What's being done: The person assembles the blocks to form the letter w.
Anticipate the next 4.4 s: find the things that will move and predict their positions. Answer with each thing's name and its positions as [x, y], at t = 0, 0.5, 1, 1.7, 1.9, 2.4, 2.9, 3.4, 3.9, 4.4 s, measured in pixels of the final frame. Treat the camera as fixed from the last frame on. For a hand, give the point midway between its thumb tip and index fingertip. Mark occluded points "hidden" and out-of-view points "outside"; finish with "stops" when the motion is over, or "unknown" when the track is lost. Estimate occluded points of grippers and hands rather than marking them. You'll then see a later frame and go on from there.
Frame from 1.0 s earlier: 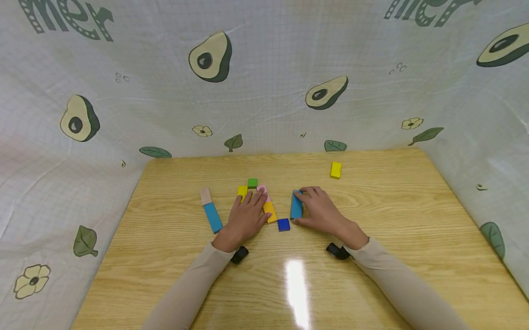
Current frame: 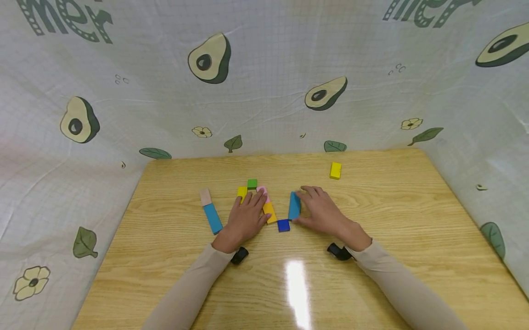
small yellow block: [336, 171] [336, 171] [336, 171] [335, 171] [335, 171] [324, 174] [305, 180] [298, 181] stops
right hand: [297, 207] [326, 184] [337, 175] [337, 172] [337, 171] [327, 175] [308, 180] [300, 182] stops

